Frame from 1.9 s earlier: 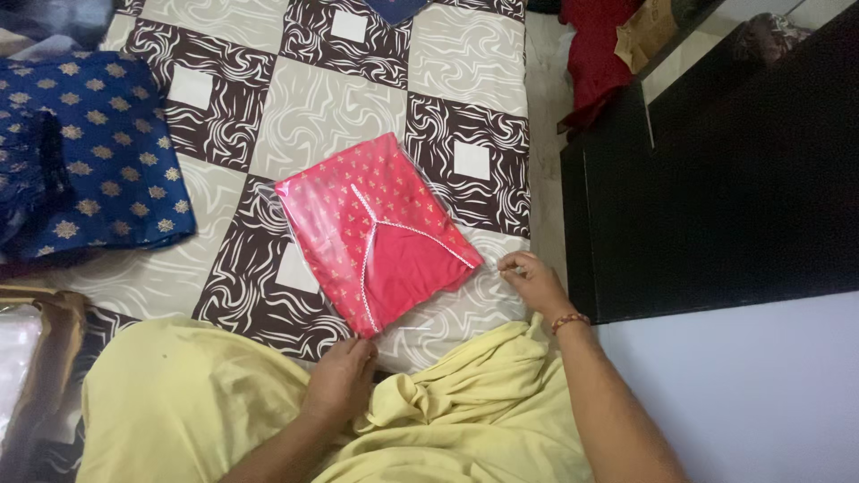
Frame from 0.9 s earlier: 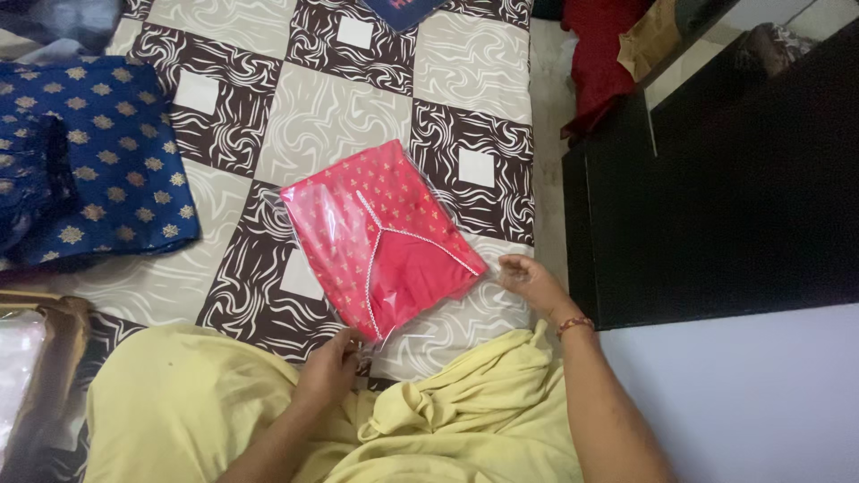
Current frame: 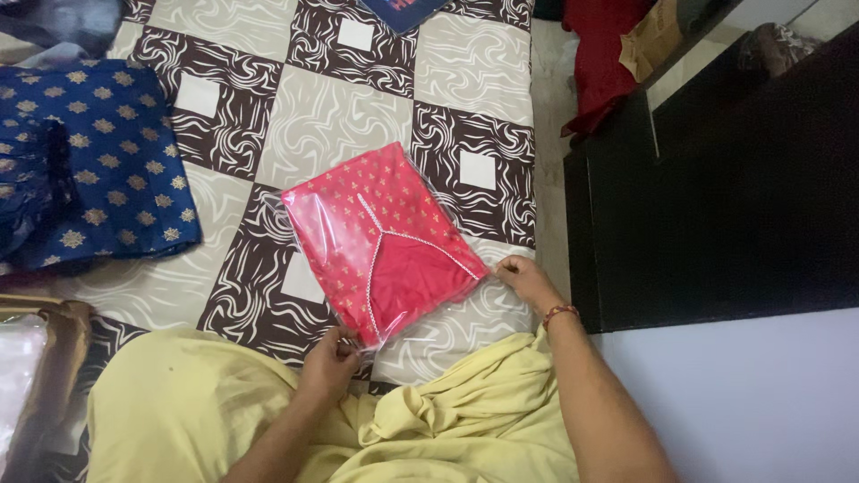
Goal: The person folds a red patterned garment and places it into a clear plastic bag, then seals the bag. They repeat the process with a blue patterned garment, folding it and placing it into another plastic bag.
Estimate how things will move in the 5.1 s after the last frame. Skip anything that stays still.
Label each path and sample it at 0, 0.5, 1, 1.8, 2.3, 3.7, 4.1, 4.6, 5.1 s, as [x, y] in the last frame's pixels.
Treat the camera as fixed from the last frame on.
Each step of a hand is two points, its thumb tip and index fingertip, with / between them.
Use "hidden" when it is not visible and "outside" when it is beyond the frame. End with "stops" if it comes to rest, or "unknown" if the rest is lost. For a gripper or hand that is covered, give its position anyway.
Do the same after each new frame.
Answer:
red patterned garment in clear plastic bag: [383, 243] [385, 242] [387, 243] [388, 247] [384, 241] [397, 250] [437, 308] [454, 180] [416, 62]
left hand: [356, 356]/[353, 336] [357, 355]/[337, 330] [366, 349]/[352, 339] [364, 351]/[366, 355] [366, 349]/[363, 362] [389, 314]/[393, 318] [343, 295]/[357, 294] [356, 122]/[362, 115] [357, 196]/[356, 200]
right hand: [496, 271]/[496, 273] [494, 269]/[495, 268] [493, 267]/[497, 275] [494, 268]/[507, 259] [362, 326]/[369, 279] [432, 301]/[426, 295] [484, 344]/[485, 327] [548, 167]/[538, 157] [545, 144]/[544, 150]

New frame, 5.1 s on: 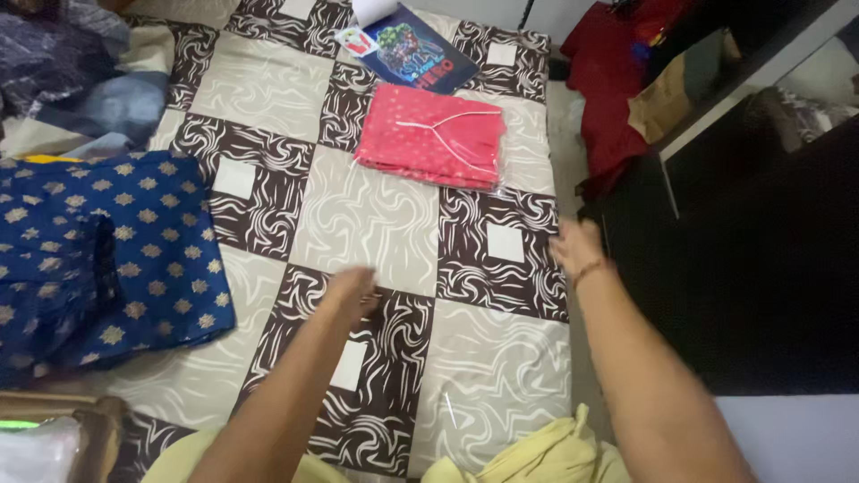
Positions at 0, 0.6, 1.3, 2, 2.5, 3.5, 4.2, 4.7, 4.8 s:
blue patterned trousers: [118, 258] [118, 258] [118, 258] [112, 248] [293, 228] [399, 332] stops
blue patterned top with white neckline trim: hidden outside outside outside outside outside outside [238, 300] [284, 305]
left hand: [372, 271]/[372, 274] [414, 428]/[412, 416] outside [37, 251]/[43, 254] [342, 260]/[339, 225] [212, 307]/[185, 282] [2, 245]/outside [285, 288]/[286, 289] [335, 316]/[336, 313]
right hand: [560, 216]/[559, 220] [416, 423]/[410, 379] [401, 409]/[409, 377] [400, 414]/[409, 379] [405, 411]/[411, 377] [483, 384]/[476, 377] stops

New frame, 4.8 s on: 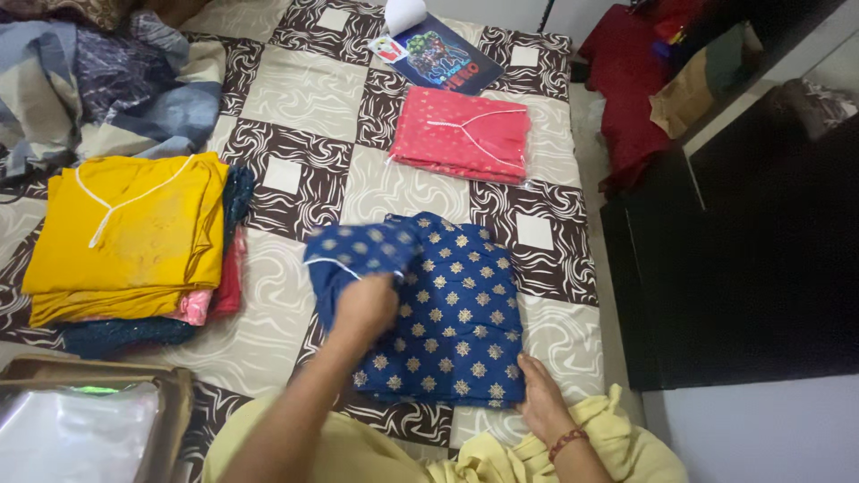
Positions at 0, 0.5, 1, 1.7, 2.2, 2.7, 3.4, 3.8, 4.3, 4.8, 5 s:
blue patterned trousers: [443, 311] [443, 311] [441, 311] [474, 277] [467, 306] [467, 310] [460, 334] [467, 331] [482, 266] [474, 301] [476, 308]
blue patterned top with white neckline trim: [357, 268] [269, 235] [292, 302] [307, 282] stops
left hand: [386, 290]/[386, 288] [216, 204]/[230, 204] [332, 339]/[323, 325] [429, 248]/[466, 245] [377, 332]/[413, 322] [431, 337]/[417, 311] [388, 361]/[403, 318] [402, 234]/[414, 231] [449, 118]/[452, 114] [433, 182]/[435, 182] [417, 236]/[426, 227]
right hand: [524, 358]/[515, 352] [525, 360]/[515, 354] [516, 351]/[511, 349] [483, 288]/[480, 261] [489, 399]/[463, 366] [478, 367]/[489, 319] [506, 386]/[494, 360] [571, 277]/[564, 266] [597, 136]/[594, 128] [582, 213]/[573, 206] [565, 259]/[554, 255]

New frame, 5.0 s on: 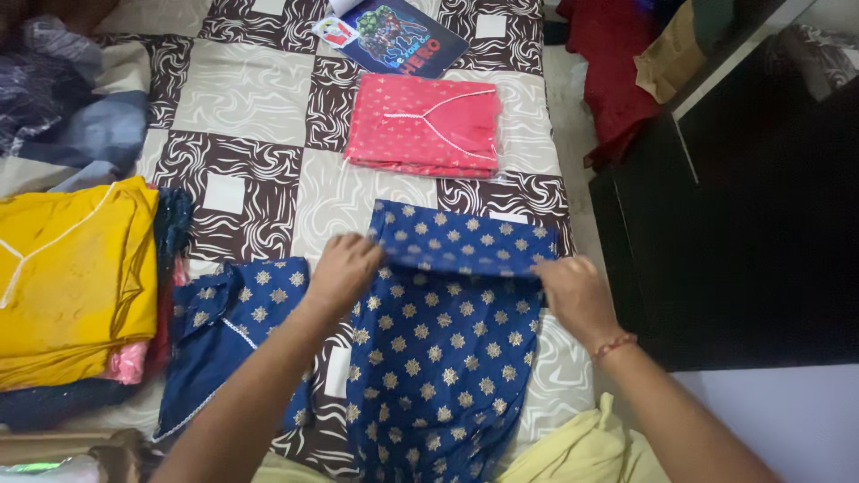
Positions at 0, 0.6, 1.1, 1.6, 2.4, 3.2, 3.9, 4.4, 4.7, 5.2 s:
blue patterned trousers: [450, 333] [443, 384] [449, 388] [453, 363] [436, 363] [447, 221] [441, 263] [465, 267] [460, 277] [455, 292]
left hand: [373, 261]/[382, 250] [355, 336]/[365, 315] [374, 446]/[410, 428] [405, 356]/[408, 352] [401, 415]/[423, 385] [436, 244]/[419, 241] [411, 263]/[359, 242] [381, 175]/[380, 172] [362, 245]/[362, 233] [361, 305]/[350, 285]
right hand: [543, 275]/[531, 270] [534, 363]/[518, 351] outside/[444, 466] [484, 366]/[472, 338] [452, 327]/[445, 313] [446, 164]/[448, 156] [489, 335]/[478, 307] [557, 218]/[552, 210] [548, 290]/[534, 276] [527, 358]/[523, 343]

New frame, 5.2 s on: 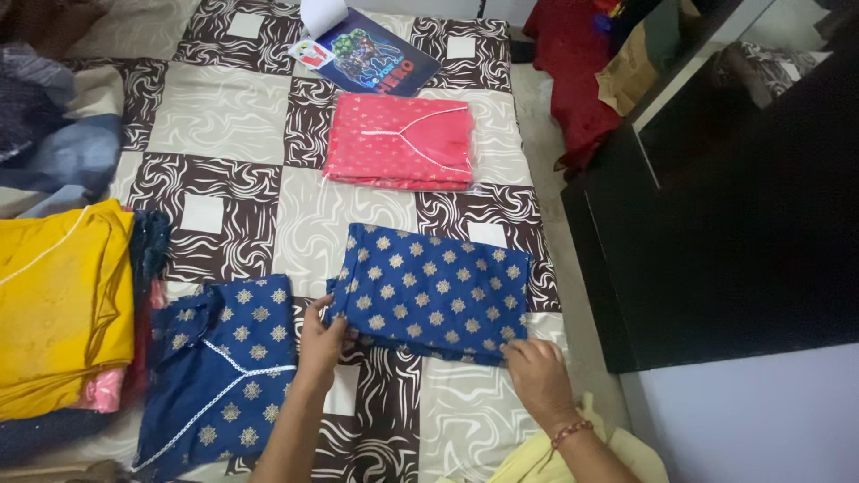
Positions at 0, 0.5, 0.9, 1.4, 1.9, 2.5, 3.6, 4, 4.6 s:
blue patterned trousers: [432, 293] [437, 304] [416, 340] [384, 379] [319, 417] stops
blue patterned top with white neckline trim: [219, 372] [219, 372] [219, 372] [219, 372] [219, 372] [222, 362] [410, 367] [412, 368] [400, 372]
left hand: [344, 319]/[332, 299] [362, 320]/[359, 322] [323, 321]/[314, 318] [336, 331]/[300, 308] [308, 364]/[288, 342] [200, 394]/[210, 392] [417, 419]/[421, 413] [431, 433]/[429, 436] [328, 355]/[321, 364]
right hand: [509, 361]/[504, 347] [495, 362]/[486, 345] [452, 438]/[434, 416] [412, 409]/[414, 375] [393, 386]/[394, 352] [256, 377]/[254, 373] [490, 351]/[488, 334] [500, 366]/[499, 349] [444, 335]/[463, 301]

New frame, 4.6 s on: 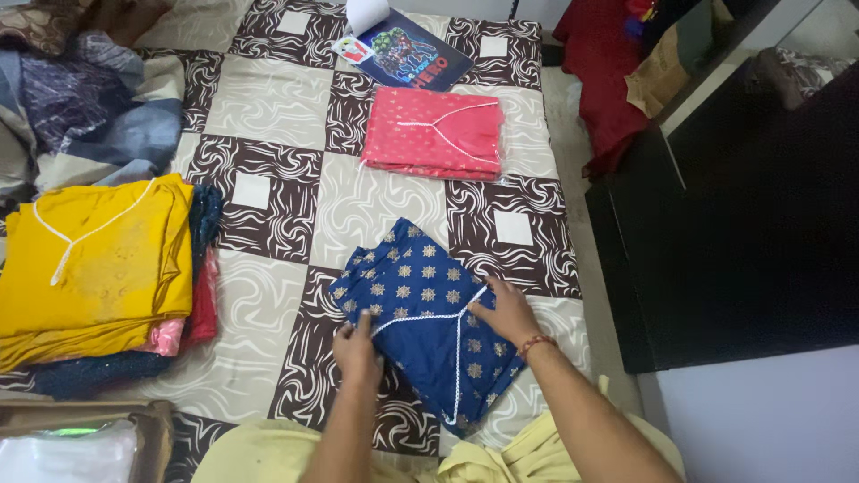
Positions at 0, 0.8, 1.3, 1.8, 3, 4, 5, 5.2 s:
empty clear plastic bag: hidden hidden hidden hidden [352, 378] [405, 358] [409, 267] [402, 256]
left hand: [364, 318]/[355, 328] [168, 395]/[174, 395] [173, 399]/[180, 397] [173, 376]/[178, 371] [447, 400]/[458, 384] [316, 333]/[299, 339] [253, 243]/[262, 254] [292, 279]/[301, 285]
right hand: [471, 307]/[490, 277] [509, 332]/[519, 309] [510, 338]/[516, 310] [520, 346]/[529, 318] [483, 362]/[481, 338] [503, 360]/[500, 350] [476, 294]/[479, 294] [466, 287]/[467, 287]

